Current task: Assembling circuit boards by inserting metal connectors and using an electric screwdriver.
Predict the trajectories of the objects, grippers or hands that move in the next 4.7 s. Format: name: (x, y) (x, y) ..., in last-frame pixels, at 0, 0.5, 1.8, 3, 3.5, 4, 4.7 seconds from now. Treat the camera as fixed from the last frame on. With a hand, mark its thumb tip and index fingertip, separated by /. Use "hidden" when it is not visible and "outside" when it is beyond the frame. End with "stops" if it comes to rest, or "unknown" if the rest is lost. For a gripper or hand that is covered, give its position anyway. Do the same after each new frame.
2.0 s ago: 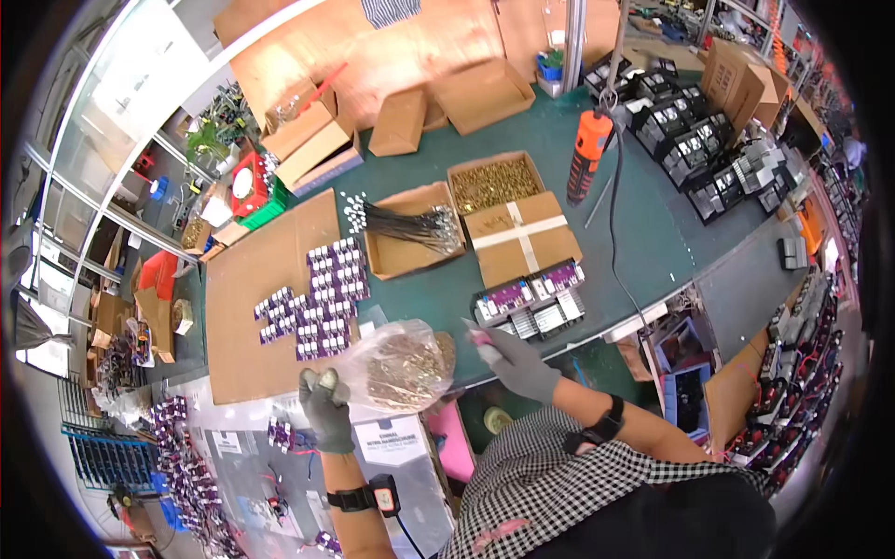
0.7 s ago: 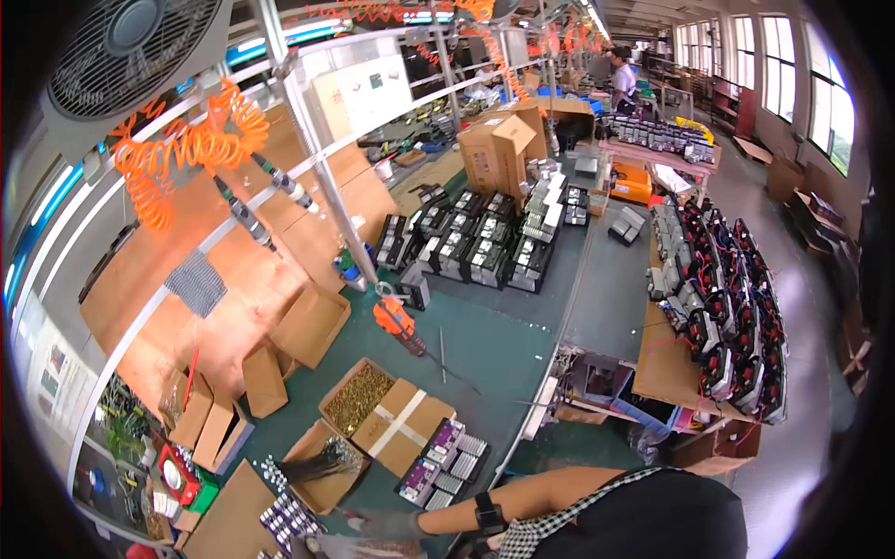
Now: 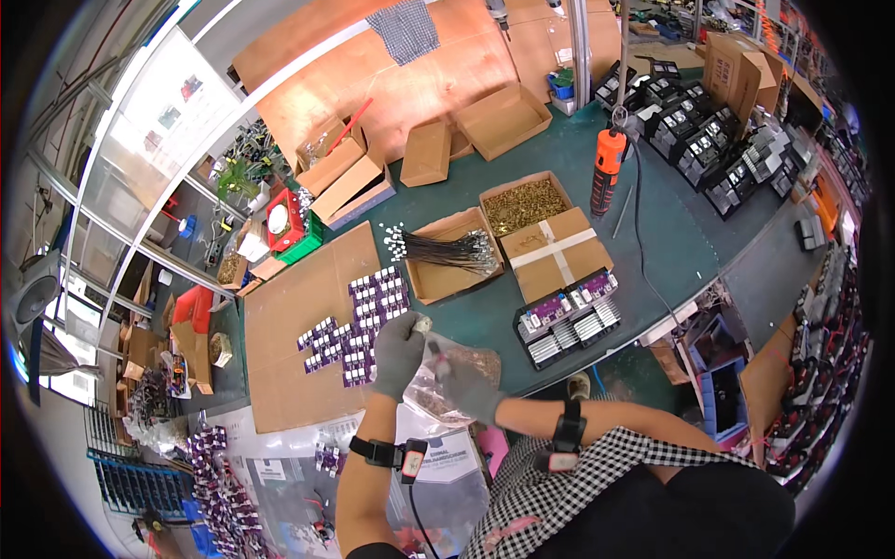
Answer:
clear plastic bag of brass connectors: (450, 383) (445, 375) (427, 383) (429, 385) (434, 371) (423, 372) (414, 388)
pink utility knife: (436, 356) (436, 414) (425, 345) (404, 328) (389, 386) (423, 429) (575, 374)
left hand: (417, 326)/(418, 322) (402, 323)/(405, 322) (374, 325)/(380, 329) (364, 334)/(366, 334) (349, 341)/(344, 330) (336, 346)/(337, 343) (319, 367)/(314, 358)
right hand: (442, 373)/(442, 383) (436, 399)/(443, 409) (424, 361)/(421, 380) (408, 389)/(413, 377) (401, 394)/(405, 403) (413, 425)/(417, 417) (589, 381)/(584, 381)

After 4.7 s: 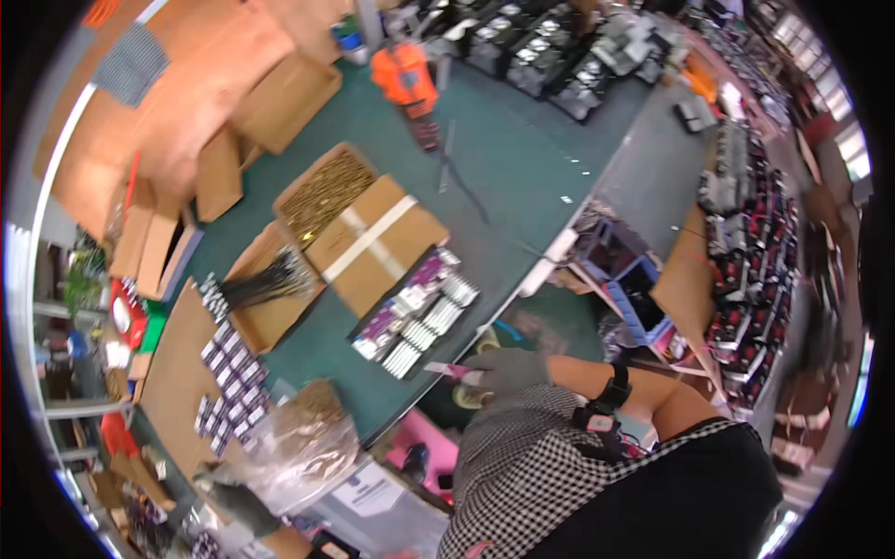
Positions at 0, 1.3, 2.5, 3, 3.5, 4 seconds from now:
clear plastic bag of brass connectors: (301, 444) (302, 440) (236, 304) (295, 258) (292, 256) (287, 244)
left hand: (212, 469)/(206, 457) (266, 505)/(245, 495) (119, 274)/(144, 248) (244, 184)/(264, 181) (243, 194)/(264, 196) (231, 194)/(245, 196)
right hand: (469, 375)/(465, 371) (516, 321)/(512, 326) (279, 302)/(254, 283) (341, 230)/(314, 248) (309, 262)/(292, 275) (298, 253)/(286, 269)

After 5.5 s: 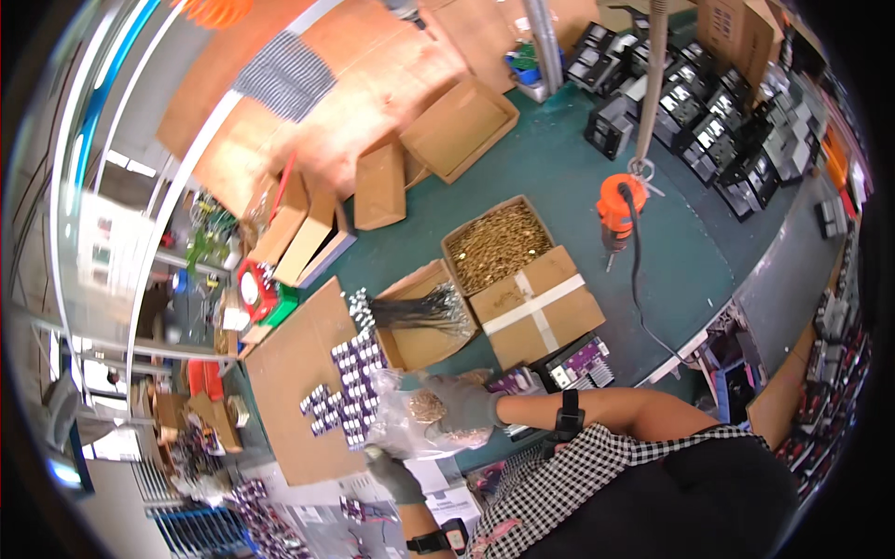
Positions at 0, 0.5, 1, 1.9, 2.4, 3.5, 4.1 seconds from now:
clear plastic bag of brass connectors: (422, 416) (424, 433) (424, 435) (425, 419) (459, 417) (461, 417) (483, 526)
black housing with silver heat sink: (520, 391) (520, 391) (527, 410) (542, 414) (544, 408) (520, 418) (520, 412)
purple circuit board: (512, 383) (509, 395) (506, 406) (515, 419) (512, 417) hidden (513, 369)
left hand: (369, 448)/(374, 441) (383, 463)/(392, 459) (394, 476)/(399, 471) (386, 412)/(386, 409) (484, 426)/(475, 419) (482, 428)/(475, 418) (458, 545)/(451, 532)
right hand: (437, 429)/(421, 368) (451, 419)/(438, 374) (524, 438)/(501, 431) (533, 449)/(513, 437) (532, 448)/(513, 432) (553, 405)/(551, 389) (617, 445)/(611, 440)

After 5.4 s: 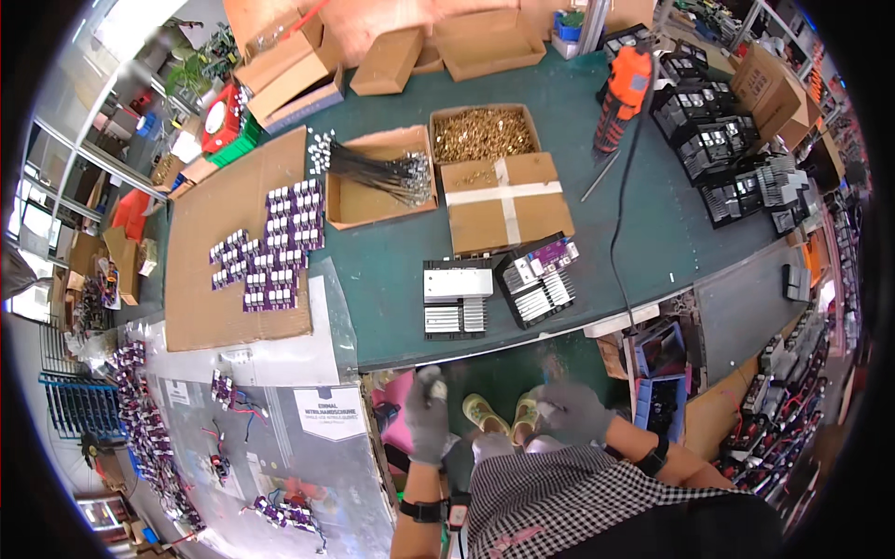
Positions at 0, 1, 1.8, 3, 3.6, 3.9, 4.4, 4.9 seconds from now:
purple circuit board: (457, 260) (465, 267) (418, 222) (465, 277) (494, 219) (491, 227) (493, 226) (482, 242)
left hand: (443, 387)/(434, 373) (440, 277)/(447, 267) (381, 234)/(397, 235) (431, 261)/(456, 275) (465, 235)/(483, 218) (467, 240)/(478, 226) (458, 236)/(477, 227) (453, 243)/(466, 248)
right hand: (543, 405)/(535, 397) (514, 329)/(511, 319) (513, 319)/(507, 309) (496, 282)/(463, 297) (530, 247)/(484, 257) (521, 254)/(494, 261) (521, 262)/(499, 267) (513, 269)/(486, 275)

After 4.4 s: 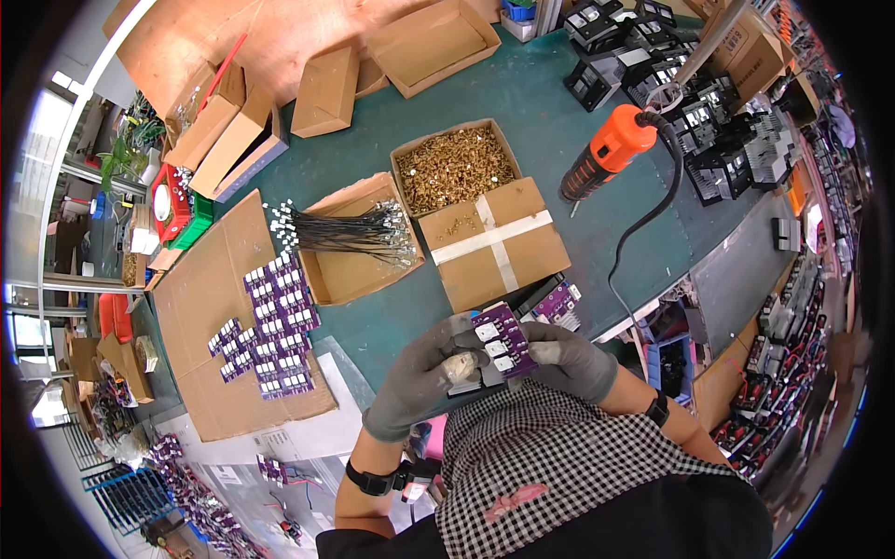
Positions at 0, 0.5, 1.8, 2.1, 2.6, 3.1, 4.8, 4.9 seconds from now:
black housing with silver heat sink: (475, 380) (475, 380) (474, 360) (481, 340) stops
black heat sink housing with purple board: (551, 303) (551, 303) (551, 303) (540, 322) (544, 317) stops
purple circuit board: (503, 340) (493, 352) (474, 351) (479, 331) (477, 330) (475, 328) hidden hidden
left hand: (472, 361)/(481, 317) (464, 349)/(473, 333) (459, 366)/(441, 334) (460, 354)/(445, 323) (464, 348)/(444, 317) (439, 372)/(425, 366) (531, 554)/(519, 552) (533, 555)/(521, 553)
right hand: (532, 346)/(510, 348) (526, 357)/(498, 355) (528, 344)/(515, 318) (566, 317)/(537, 280) (566, 315)/(552, 271) (564, 332)/(544, 281) (552, 282)/(546, 280) (553, 278)/(546, 277)

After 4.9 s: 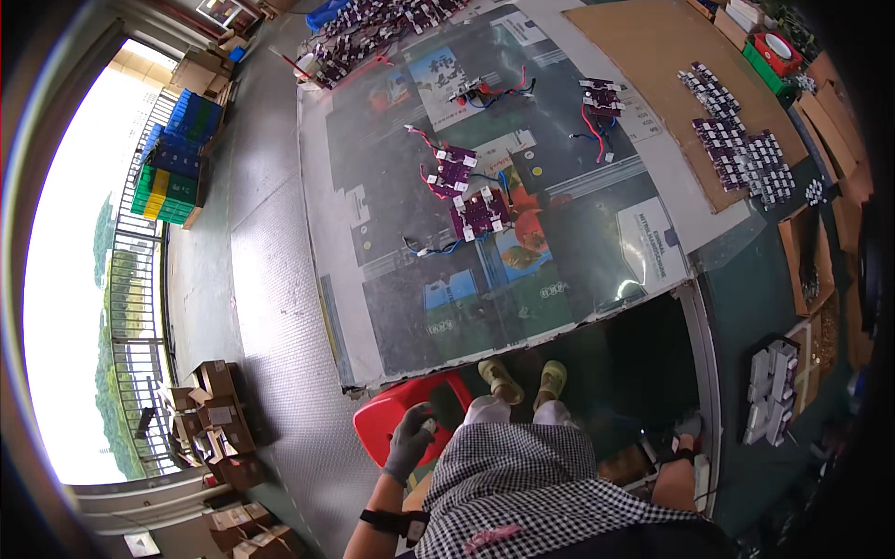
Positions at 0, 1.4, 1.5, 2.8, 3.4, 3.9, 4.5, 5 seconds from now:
white tub with red brush on a base: (308, 67) (308, 67) (308, 67) (308, 67) (308, 67) (308, 67) (314, 108) (332, 155)
left hand: (428, 427)/(426, 409) (253, 415)/(256, 406) (253, 411)/(255, 402) (196, 246)/(204, 244) (208, 161)/(214, 158) (253, 78)/(257, 77) (308, 42)/(315, 41) (343, 4)/(349, 7)
right hand: (694, 414)/(691, 408) (299, 470)/(299, 465) (290, 461)/(291, 457) (201, 267)/(210, 263) (262, 137)/(269, 137) (312, 98)/(325, 101) (312, 136)/(322, 133) (310, 157)/(319, 162)

